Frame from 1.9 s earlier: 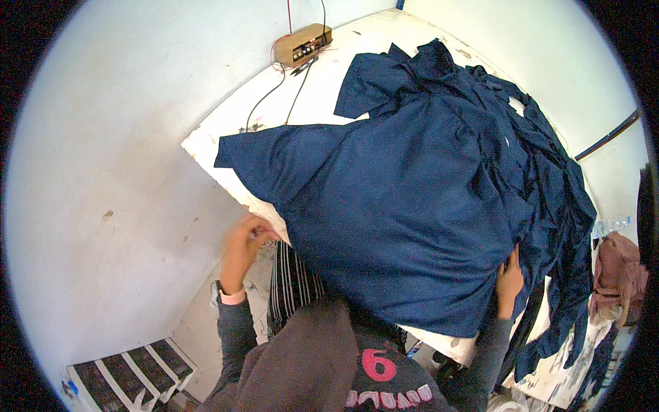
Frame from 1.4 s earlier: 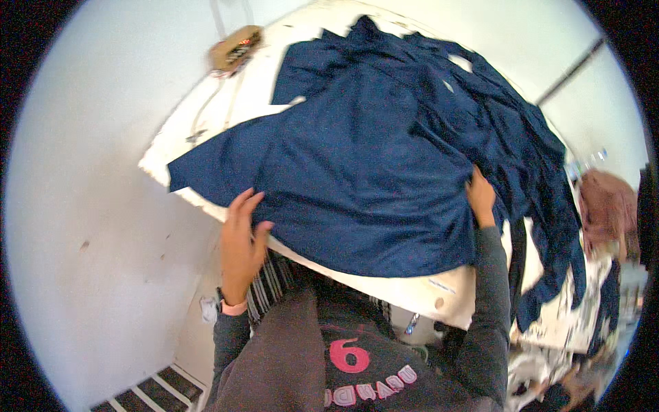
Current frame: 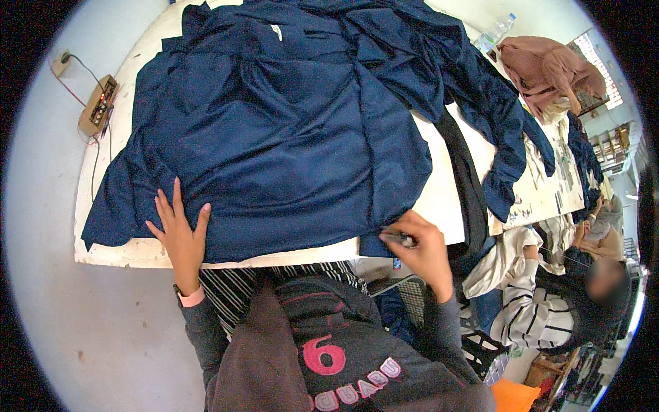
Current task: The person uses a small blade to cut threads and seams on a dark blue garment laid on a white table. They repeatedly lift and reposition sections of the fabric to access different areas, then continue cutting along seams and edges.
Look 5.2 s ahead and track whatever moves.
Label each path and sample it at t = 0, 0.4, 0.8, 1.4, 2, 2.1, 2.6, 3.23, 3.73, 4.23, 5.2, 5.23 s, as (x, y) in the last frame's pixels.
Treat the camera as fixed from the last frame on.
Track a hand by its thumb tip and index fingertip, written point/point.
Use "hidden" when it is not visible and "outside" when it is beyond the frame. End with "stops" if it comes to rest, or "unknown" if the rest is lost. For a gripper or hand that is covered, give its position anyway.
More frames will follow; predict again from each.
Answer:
dark blue shirt: (273, 154) (276, 159) (262, 148) (375, 234) hidden hidden hidden hidden hidden hidden hidden hidden
dark blue shirt: hidden hidden hidden (275, 32) (275, 32) (275, 32) (281, 29) (200, 60) (225, 85) (247, 106) (249, 117) (234, 112)
black thread snips: (399, 239) (482, 260) hidden hidden hidden hidden (319, 36) (271, 172) (255, 144) (245, 126) (341, 232) (355, 213)
dark blue shirt: hidden hidden hidden (167, 121) (157, 104) (161, 101) (139, 92) (93, 108) stops
left hand: (206, 205)/(176, 179) (202, 202)/(162, 183) (289, 236)/(295, 227) (271, 287)/(286, 246) (209, 230)/(196, 205) (191, 224)/(177, 203) (166, 223)/(159, 209) (166, 226)/(159, 214) (168, 222)/(154, 209) (293, 262)/(313, 223) (156, 164)/(173, 142) (138, 168)/(153, 142)
right hand: (387, 242)/(390, 231) (474, 252)/(466, 267) (343, 187)/(378, 139) (416, 311)/(413, 300) (414, 305)/(425, 300) (396, 281)/(405, 273) (312, 36)/(313, 21) (258, 187)/(233, 175) (228, 170)/(227, 169) (244, 137)/(250, 112) (350, 231)/(340, 223) (370, 204)/(357, 196)

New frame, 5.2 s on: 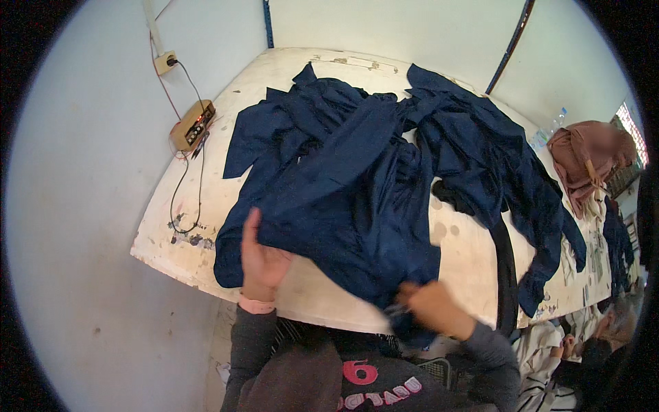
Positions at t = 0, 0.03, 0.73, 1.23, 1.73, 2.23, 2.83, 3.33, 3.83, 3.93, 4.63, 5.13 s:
dark blue shirt: (360, 206) (354, 201) (362, 183) (371, 186) (370, 184) (370, 181) (370, 181) (369, 179) (365, 182) (366, 183) (367, 185) (362, 187)
black thread snips: (397, 307) (413, 294) (441, 236) (378, 258) (370, 256) (368, 253) (372, 246) (367, 223) (366, 252) (366, 255) (369, 256) (377, 286)
left hand: (258, 212)/(277, 197) (242, 210)/(262, 193) (288, 241)/(293, 229) (280, 244)/(310, 229) (284, 245)/(316, 231) (285, 244)/(316, 229) (285, 243)/(314, 228) (317, 252)/(314, 230) (297, 241)/(320, 229) (296, 243)/(322, 232) (296, 252)/(322, 238) (299, 250)/(306, 239)
right hand: (405, 307)/(398, 300) (426, 289)/(417, 280) (430, 243)/(427, 226) (362, 266)/(374, 248) (356, 263)/(362, 249) (360, 261)/(368, 248) (359, 252)/(367, 239) (348, 229)/(355, 221) (361, 262)/(365, 246) (361, 263)/(365, 248) (364, 263)/(368, 248) (372, 288)/(364, 264)

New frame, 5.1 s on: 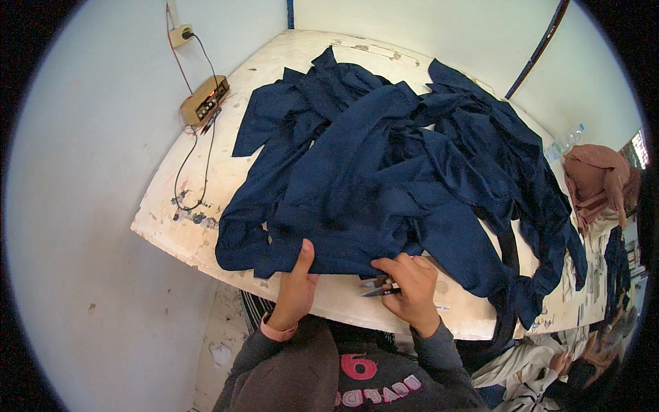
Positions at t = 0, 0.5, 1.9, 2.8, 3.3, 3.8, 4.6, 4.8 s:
black thread snips: (383, 287) (352, 259) (338, 246) (405, 229) (400, 237) (335, 243) (381, 226) (346, 212)
left hand: (306, 242)/(314, 230) (309, 263)/(298, 237) (306, 257)/(311, 241) (296, 236)/(308, 220) (330, 244)/(318, 219) (345, 264)/(343, 243) (321, 258)/(320, 248) (347, 269)/(346, 253)
right hand: (377, 288)/(372, 264) (345, 268)/(352, 252) (336, 253)/(342, 243) (409, 234)/(402, 222) (393, 239)/(394, 226) (342, 252)/(344, 235) (369, 230)/(363, 216) (351, 216)/(339, 201)

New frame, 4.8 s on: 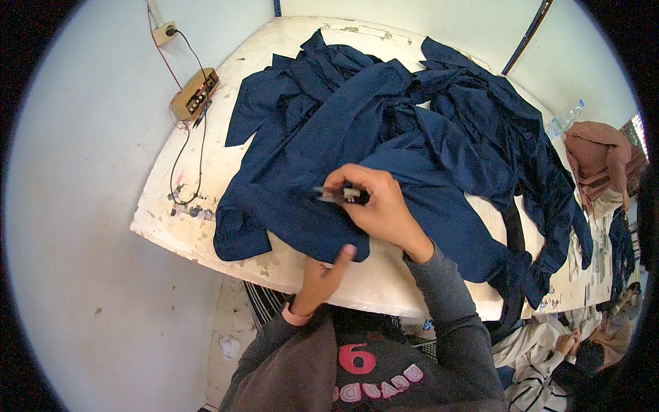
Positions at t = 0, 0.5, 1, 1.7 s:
dark blue shirt: (371, 160) (358, 174) (377, 168) (368, 169)
black thread snips: (342, 195) (436, 217) (360, 260) (400, 260)
left hand: (348, 253)/(346, 236) (277, 216)/(296, 193) (320, 236)/(340, 219) (299, 220)/(325, 198)
right hand: (347, 198)/(334, 183) (443, 219)/(436, 198) (365, 253)/(347, 236) (365, 267)/(381, 241)

